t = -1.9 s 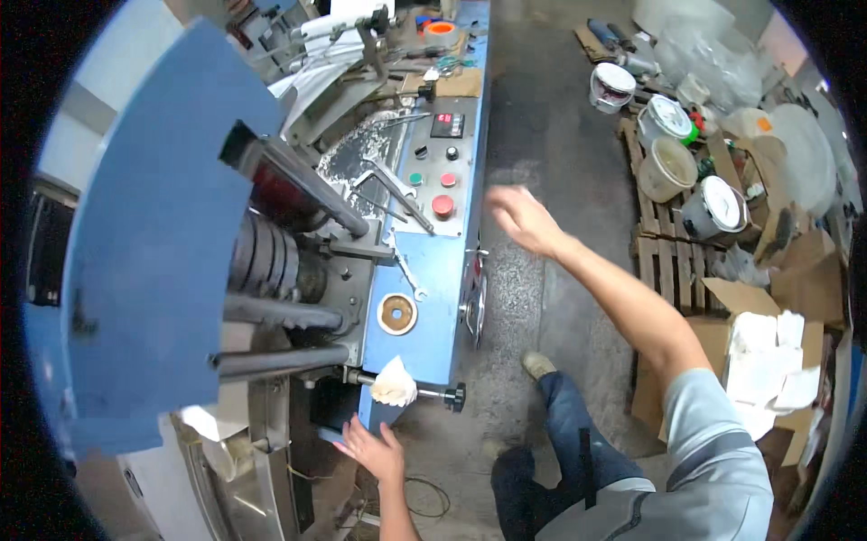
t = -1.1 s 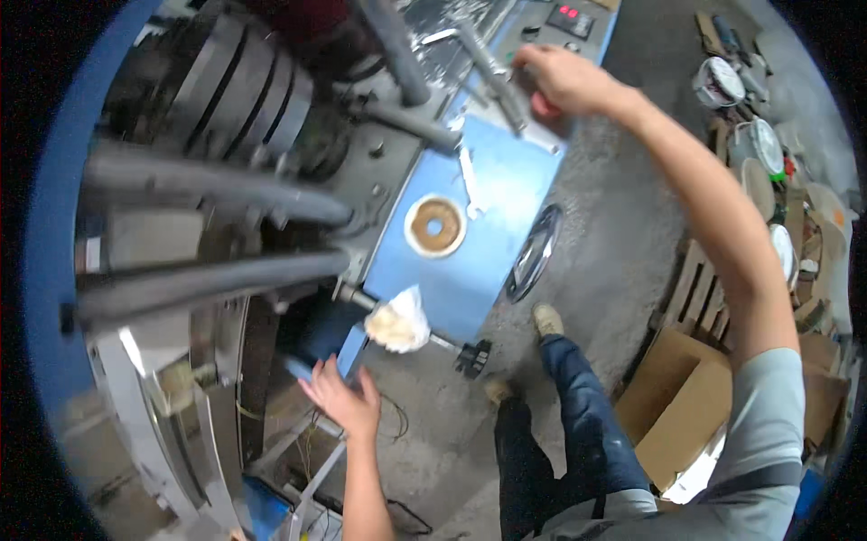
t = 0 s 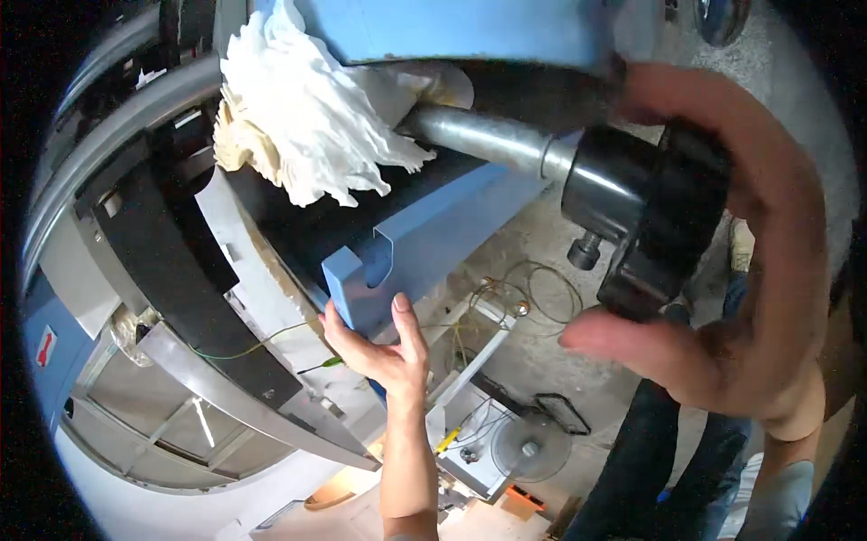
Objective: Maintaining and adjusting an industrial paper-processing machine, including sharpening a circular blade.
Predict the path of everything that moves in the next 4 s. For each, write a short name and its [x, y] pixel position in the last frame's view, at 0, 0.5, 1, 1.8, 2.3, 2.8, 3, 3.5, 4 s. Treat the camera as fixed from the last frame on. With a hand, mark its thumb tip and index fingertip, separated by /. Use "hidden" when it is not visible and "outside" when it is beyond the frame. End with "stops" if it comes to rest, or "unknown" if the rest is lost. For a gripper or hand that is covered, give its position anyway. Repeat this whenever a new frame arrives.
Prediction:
round white and brown grinding stone: hidden hidden hidden hidden hidden [353, 223] [395, 345] [264, 232] hidden
blue metal machine door: [406, 243] [414, 255] [413, 256] [415, 261] [419, 263] [416, 283] [394, 297] [420, 264] [419, 244]
black star knob on a steel shaft: [650, 210] [648, 188] [646, 162] [640, 163] [598, 187] stops
left hand: [402, 303]/[333, 302] [400, 313]/[340, 310] [402, 314]/[348, 310] [396, 312]/[339, 312] [407, 324]/[358, 318] [406, 339]/[353, 334] [407, 341]/[359, 331] [411, 352]/[352, 336] [422, 352]/[364, 332]
right hand: [577, 361]/[619, 44] [586, 301]/[671, 71] [582, 248]/[610, 52] [645, 289]/[671, 126] unknown

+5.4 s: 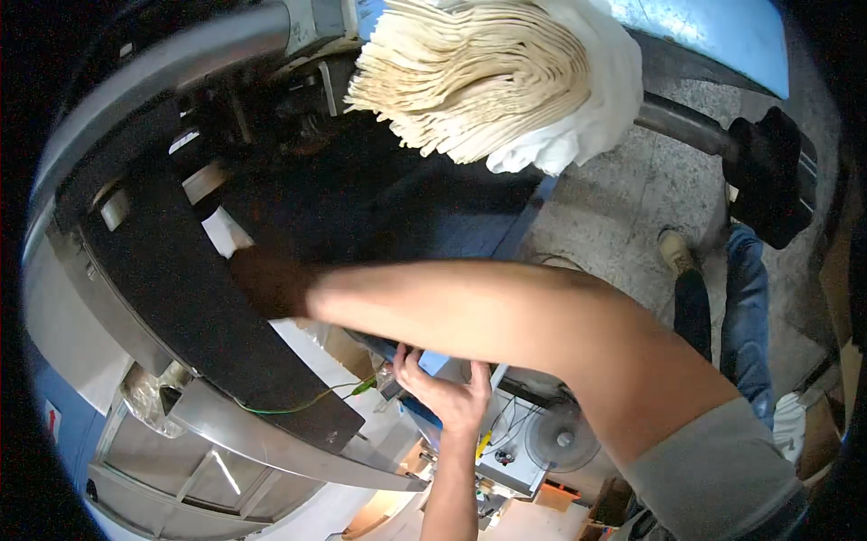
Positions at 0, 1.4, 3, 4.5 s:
blue metal machine door: [467, 241] [474, 233] [457, 268] [472, 244]
right hand: [238, 261]/[236, 255] [251, 233]/[257, 229] [258, 291]/[254, 283] [233, 261]/[227, 260]

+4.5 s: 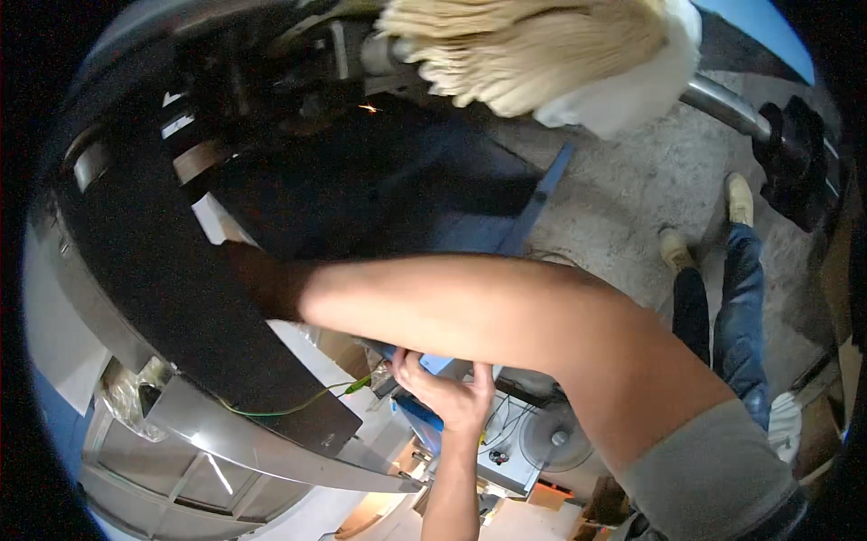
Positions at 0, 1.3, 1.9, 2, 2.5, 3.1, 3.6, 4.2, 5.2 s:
round white and brown grinding stone: hidden [312, 169] [320, 180] [296, 174] [216, 185] [238, 188] [209, 166] [213, 167] [227, 136]
blue metal machine door: [474, 237] [452, 294] [469, 273] [468, 275] [470, 317] [473, 348] [479, 353] stops
left hand: [486, 346]/[423, 342] [483, 342]/[424, 341] [475, 334]/[421, 341] [469, 336]/[416, 342] [457, 331]/[408, 349] [451, 334]/[411, 357] [453, 334]/[414, 359] stops
right hand: [224, 255]/[218, 254] [322, 148]/[314, 144] [306, 183]/[336, 197] [281, 167]/[308, 187] [240, 184]/[221, 159] [262, 179]/[251, 156] [218, 156]/[190, 166] [213, 149]/[190, 146] [235, 118]/[204, 134]

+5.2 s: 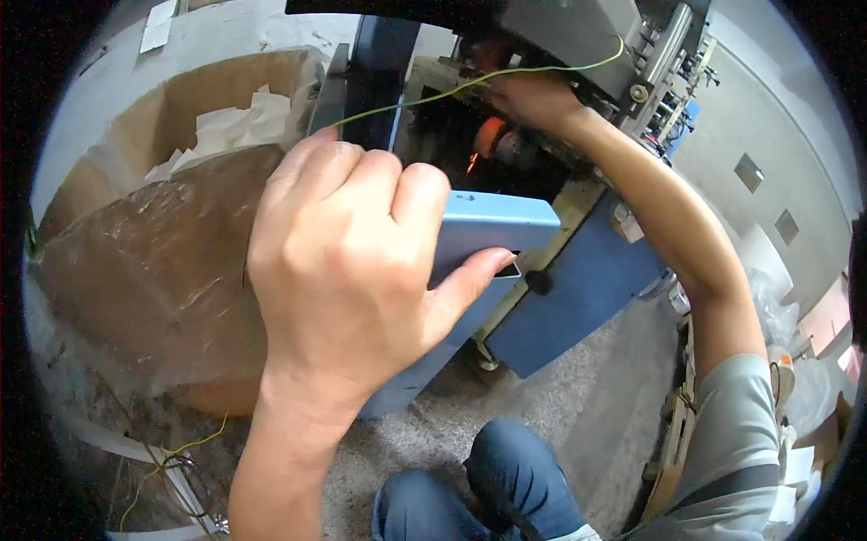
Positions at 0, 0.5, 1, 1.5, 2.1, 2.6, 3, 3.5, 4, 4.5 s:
round white and brown grinding stone: [473, 77] [470, 78] [467, 79] hidden hidden hidden hidden [470, 49] [473, 50] [477, 50]
blue metal machine door: [433, 345] [453, 346] [432, 348] [454, 338] [459, 332] [466, 316] [480, 310] [457, 312] [489, 309] [473, 313]
left hand: [484, 255]/[425, 201] [490, 250]/[429, 192] [490, 254]/[431, 196] [497, 251]/[434, 196] [495, 255]/[435, 196] [498, 255]/[437, 197] [504, 254]/[443, 197] [485, 258]/[423, 200] [493, 258]/[435, 197] [492, 257]/[437, 199]
right hand: [494, 88]/[485, 65] [507, 53]/[499, 30] [490, 77]/[492, 51] [489, 61]/[496, 39] [481, 60]/[490, 41] [498, 63]/[496, 40] [502, 63]/[497, 48] [481, 63]/[477, 44] [487, 65]/[488, 47] [482, 64]/[495, 50]

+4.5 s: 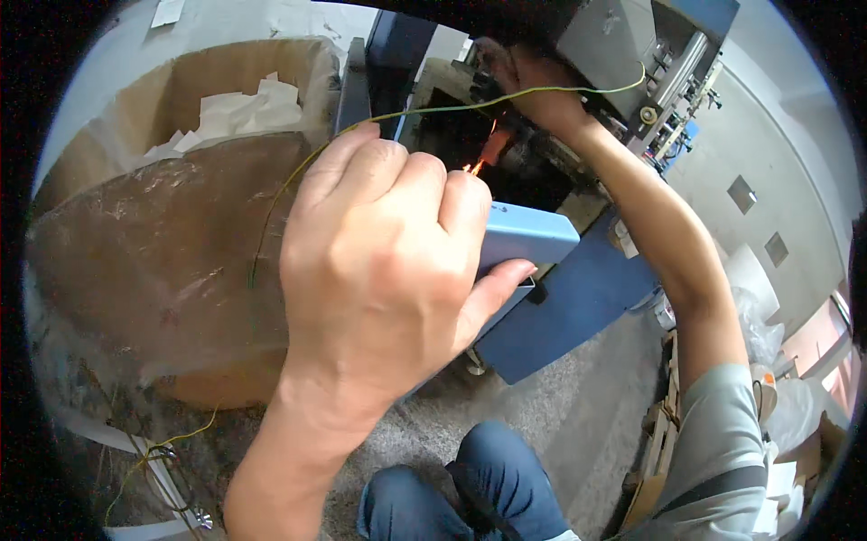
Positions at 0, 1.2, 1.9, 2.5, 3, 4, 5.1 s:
round white and brown grinding stone: [490, 57] [499, 188] [483, 454] [481, 434] [482, 82] hidden [482, 122]
blue metal machine door: [488, 325] [469, 345] [476, 298] [476, 299] [485, 307] [484, 328] [483, 328]
left hand: [506, 270]/[462, 209] [493, 268]/[447, 202] [468, 285]/[393, 198] [469, 283]/[394, 198] [480, 275]/[426, 208] [494, 264]/[459, 197] [490, 264]/[453, 197]
right hand: [494, 71]/[508, 58] [516, 210]/[529, 198] [486, 460]/[493, 463] [483, 436]/[489, 439] [479, 103]/[489, 95] [512, 71]/[517, 53] [493, 136]/[506, 125]

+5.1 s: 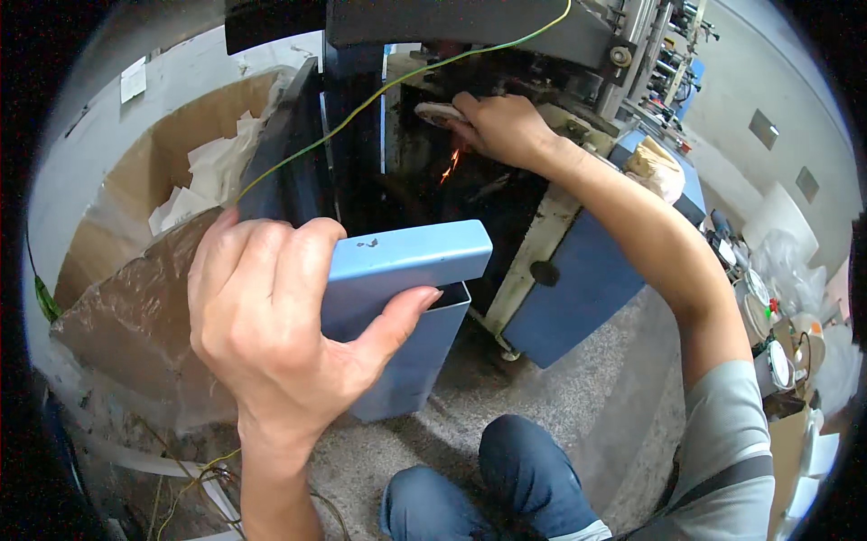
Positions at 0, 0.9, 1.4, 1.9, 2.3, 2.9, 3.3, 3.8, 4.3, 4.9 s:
round white and brown grinding stone: [439, 115] [421, 68] [436, 89] [441, 134] [434, 140] [436, 147] [438, 145] [436, 148] [438, 152] [510, 306]
blue metal machine door: [400, 358] [385, 367] [392, 365] [398, 358] [398, 358] [396, 361] [395, 364] [394, 364] [397, 365] [411, 345]
right hand: [454, 126]/[467, 111] [448, 77]/[447, 54] [457, 106]/[462, 86] [458, 148]/[468, 127] [454, 152]/[467, 135] [458, 159]/[468, 141] [461, 159]/[469, 139] [460, 161]/[468, 140] [461, 165]/[469, 145] [519, 320]/[531, 314]

